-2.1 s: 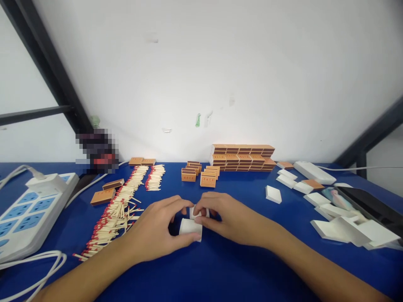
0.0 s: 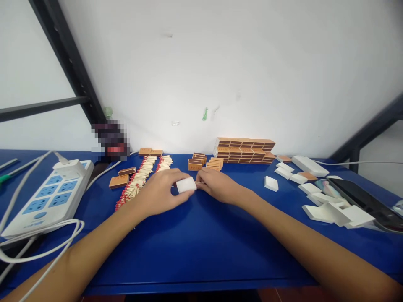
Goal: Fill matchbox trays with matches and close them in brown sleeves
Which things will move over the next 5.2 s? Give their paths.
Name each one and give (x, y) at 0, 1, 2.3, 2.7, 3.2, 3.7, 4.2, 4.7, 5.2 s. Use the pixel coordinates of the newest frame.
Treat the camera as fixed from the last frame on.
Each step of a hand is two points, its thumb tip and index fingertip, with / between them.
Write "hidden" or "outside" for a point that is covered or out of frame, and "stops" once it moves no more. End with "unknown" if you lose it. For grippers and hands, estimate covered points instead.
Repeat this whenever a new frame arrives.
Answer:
white matchbox tray: (186, 185) (195, 202) (195, 198) stops
left hand: (190, 190)/(192, 185) (192, 212)/(188, 203) (192, 206)/(189, 198) stops
right hand: (195, 185)/(199, 186) (206, 191)/(209, 191) (200, 196)/(204, 201) (204, 194)/(204, 195) (203, 189)/(206, 192) (205, 188)/(205, 189) (206, 187)/(206, 187) (206, 186)/(204, 186) (207, 187)/(202, 187)

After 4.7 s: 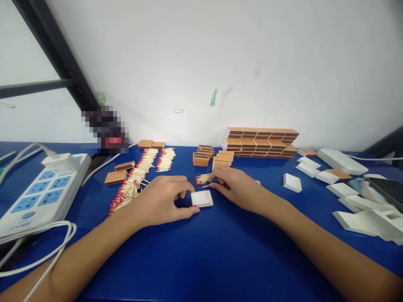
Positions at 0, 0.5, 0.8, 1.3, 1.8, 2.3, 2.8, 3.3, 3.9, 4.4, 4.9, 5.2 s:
right hand: (213, 185)/(210, 185) (213, 185)/(208, 185) (212, 186)/(211, 190) (212, 178)/(214, 182) (205, 190)/(205, 192) (211, 184)/(206, 183) (210, 184)/(202, 182) (210, 185)/(213, 185) (211, 182)/(213, 185) (205, 189)/(207, 192) (211, 179)/(207, 180) (211, 182)/(210, 186)

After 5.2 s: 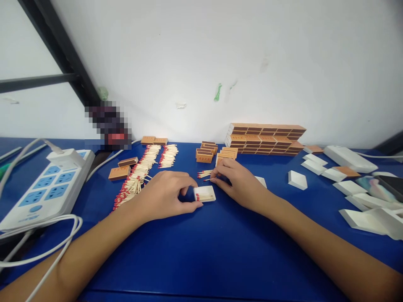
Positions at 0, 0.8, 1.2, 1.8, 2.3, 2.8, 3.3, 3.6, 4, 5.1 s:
right hand: (214, 178)/(213, 181) (212, 179)/(213, 180) (212, 179)/(208, 177) (213, 177)/(214, 183) (208, 186)/(208, 190) (211, 186)/(210, 189) (208, 193)/(212, 196) (208, 188)/(209, 190) (212, 178)/(205, 177) (211, 181)/(213, 183)

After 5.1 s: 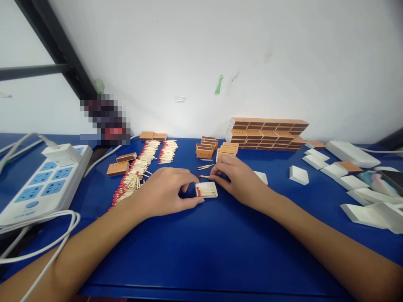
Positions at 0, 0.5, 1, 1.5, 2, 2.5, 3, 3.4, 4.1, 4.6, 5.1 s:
white matchbox tray: (207, 190) (202, 183) (205, 189) (205, 191) (206, 191) (205, 187) (203, 185) (204, 187) (202, 184) (217, 211) (219, 218)
left hand: (200, 198)/(199, 190) (198, 192)/(195, 184) (200, 197)/(196, 189) (201, 199)/(197, 191) (202, 199)/(198, 190) (200, 196)/(196, 188) (199, 193)/(195, 183) (199, 195)/(196, 186) (198, 191)/(194, 182) (210, 221)/(205, 210) (212, 230)/(206, 216)
right hand: (211, 177)/(213, 179) (211, 177)/(212, 182) (214, 172)/(207, 171) (205, 173)/(201, 172) (204, 171)/(206, 174) (208, 168)/(210, 171) (207, 170)/(206, 170) (206, 168)/(203, 165) (209, 175)/(210, 178) (193, 171)/(192, 167) (169, 176)/(174, 172)

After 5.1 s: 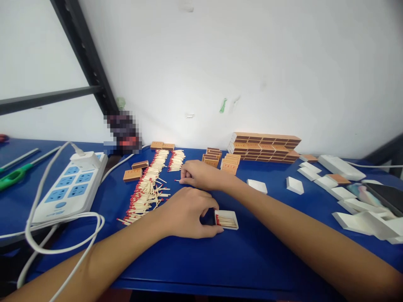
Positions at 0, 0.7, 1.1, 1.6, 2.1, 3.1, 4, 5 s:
white matchbox tray: (227, 220) (224, 218) (217, 206) (205, 194) (214, 206) (216, 210) (215, 212) (214, 204)
large bunch of red-tipped matches: (176, 160) (176, 160) (176, 160) (176, 160) (173, 160) hidden (211, 181) (211, 180)
red-tipped match: (179, 180) (171, 172) (184, 180) (205, 194) hidden hidden hidden hidden
left hand: (221, 231)/(214, 218) (221, 229)/(212, 216) (213, 215)/(207, 207) (204, 202)/(195, 195) (209, 217)/(204, 206) (210, 220)/(204, 208) (210, 222)/(204, 210) (212, 213)/(205, 202)
right hand: (178, 182)/(184, 178) (172, 173)/(173, 172) (184, 166)/(186, 168) (204, 188)/(208, 190) (158, 168)/(170, 150) (168, 169)/(169, 159) (220, 179)/(218, 176) (220, 200)/(221, 203)

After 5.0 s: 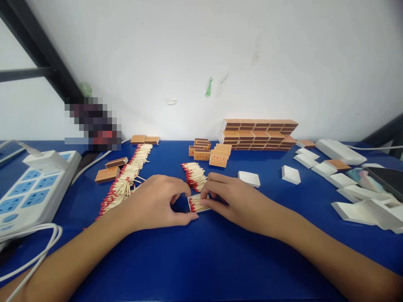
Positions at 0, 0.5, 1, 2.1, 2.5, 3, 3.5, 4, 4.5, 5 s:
right hand: (205, 198)/(207, 201) (206, 198)/(212, 199) (209, 188)/(213, 191) (210, 189)/(215, 193) (206, 194)/(208, 197) (212, 185)/(215, 189) (209, 185)/(208, 188) (215, 181)/(216, 186) (217, 182)/(218, 188) (219, 185)/(221, 191)

